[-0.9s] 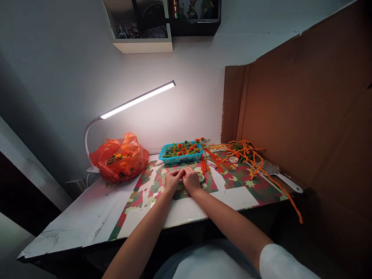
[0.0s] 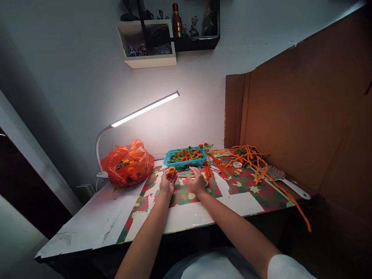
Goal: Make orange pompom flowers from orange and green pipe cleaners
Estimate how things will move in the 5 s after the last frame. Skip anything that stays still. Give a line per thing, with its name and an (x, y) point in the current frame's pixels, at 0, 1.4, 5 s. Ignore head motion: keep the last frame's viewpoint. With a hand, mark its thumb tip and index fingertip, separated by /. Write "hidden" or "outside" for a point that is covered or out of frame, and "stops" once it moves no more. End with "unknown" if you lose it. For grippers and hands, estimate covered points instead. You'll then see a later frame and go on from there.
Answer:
orange pompom flower: (171, 173) (133, 166) hidden
left hand: (166, 170)/(171, 170) (138, 165)/(137, 164) (187, 200)/(197, 200)
right hand: (189, 175)/(188, 167) (190, 176)/(187, 173) (247, 122)/(248, 124)

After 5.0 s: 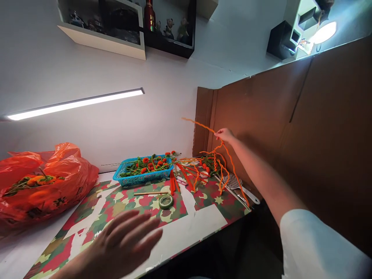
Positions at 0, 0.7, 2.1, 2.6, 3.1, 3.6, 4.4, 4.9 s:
long orange pipe cleaner: (223, 143) (221, 117) (195, 162) (159, 161) (138, 195) (129, 185) (121, 200) (124, 199)
left hand: (141, 234)/(155, 232) (166, 209)/(172, 204) (192, 154)/(199, 163) (167, 155)/(169, 160) (135, 197)/(136, 204) (129, 190)/(135, 191) (131, 194)/(133, 199) (134, 197)/(136, 201)
right hand: (214, 134)/(215, 136) (228, 105)/(227, 106) (194, 140)/(196, 139) (174, 145)/(176, 145) (153, 183)/(155, 188) (160, 184)/(158, 186) (164, 179)/(164, 188) (175, 173)/(171, 178)

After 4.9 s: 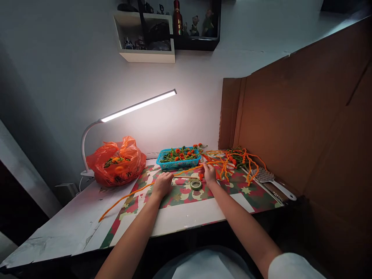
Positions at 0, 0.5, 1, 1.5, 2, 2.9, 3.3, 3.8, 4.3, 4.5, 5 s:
long orange pipe cleaner: (165, 177) (165, 176) (164, 175) (160, 176) (159, 176) (162, 178) (162, 178) (161, 178) (157, 178) (155, 177) (153, 177)
left hand: (172, 177)/(173, 180) (171, 175)/(172, 179) (171, 174)/(171, 178) (167, 174)/(168, 178) (166, 173)/(167, 176) (170, 175)/(171, 179) (171, 175)/(172, 180) (169, 174)/(170, 179) (164, 174)/(164, 178) (161, 173)/(161, 177) (159, 174)/(160, 177)
right hand: (203, 161)/(199, 165) (210, 159)/(207, 162) (220, 158)/(215, 158) (226, 159)/(222, 158) (216, 159)/(214, 160) (189, 178)/(183, 178) (190, 179)/(181, 176) (189, 178)/(183, 177) (189, 178)/(185, 178) (189, 178)/(185, 178) (187, 179)/(186, 182)

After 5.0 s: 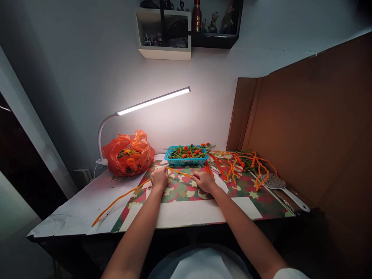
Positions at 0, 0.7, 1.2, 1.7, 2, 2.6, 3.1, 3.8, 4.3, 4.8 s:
long orange pipe cleaner: (161, 171) (154, 171) (160, 170) (157, 171) (158, 170) (157, 171) (161, 167) (171, 148) (168, 160) (169, 163)
left hand: (167, 169)/(166, 172) (159, 168)/(159, 172) (168, 168)/(167, 172) (164, 168)/(164, 171) (165, 168)/(165, 171) (164, 168)/(164, 171) (168, 162)/(169, 164) (172, 148)/(173, 148) (169, 158)/(171, 158) (170, 161)/(171, 162)
right hand: (194, 177)/(192, 179) (198, 172)/(199, 176) (214, 164)/(215, 166) (214, 161)/(215, 162) (217, 159)/(219, 159) (218, 160)/(217, 164) (228, 157)/(225, 156) (181, 164)/(179, 171) (175, 170)/(178, 176) (176, 175)/(181, 182)

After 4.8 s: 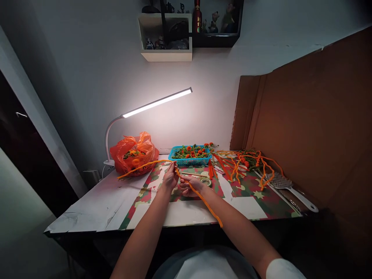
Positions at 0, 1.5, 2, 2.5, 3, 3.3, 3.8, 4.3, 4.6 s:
long orange pipe cleaner: (173, 163) (155, 169) stops
left hand: (174, 161)/(174, 162) (154, 167)/(157, 166) (156, 167)/(157, 168) unknown
right hand: (179, 175)/(184, 182) (174, 183)/(181, 189) (179, 196)/(188, 202) (190, 209)/(197, 216) (198, 212)/(205, 220) (199, 210)/(208, 216) (205, 193)/(212, 201) (204, 202)/(213, 208) (204, 176)/(205, 176)

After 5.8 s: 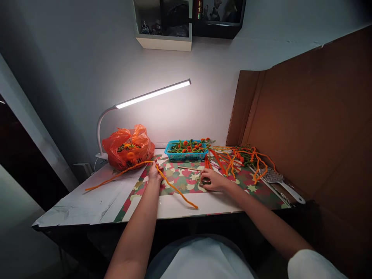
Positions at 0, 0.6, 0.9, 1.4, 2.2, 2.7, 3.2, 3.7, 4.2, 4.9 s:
long orange pipe cleaner: (152, 162) (152, 162) (158, 157) (187, 166) (179, 165) (226, 106) (231, 164) stops
roll of green floral tape: (206, 180) (210, 178) (213, 178) stops
thin wooden stick: (191, 169) (191, 169) (191, 169) (191, 169) (191, 169) (191, 169) (187, 169) (187, 156) (194, 163) (194, 162)
left hand: (154, 161)/(156, 161) (154, 162)/(156, 160) (161, 156)/(162, 157) (195, 165)/(193, 170) (178, 165)/(178, 170) (218, 110)/(221, 105) (185, 167)/(185, 165) (181, 164)/(181, 165) (188, 168)/(184, 169) (187, 167)/(184, 169)
right hand: (203, 185)/(202, 183) (207, 186)/(211, 182) (209, 174)/(213, 176) (193, 158)/(190, 157) (233, 147)/(229, 158) unknown

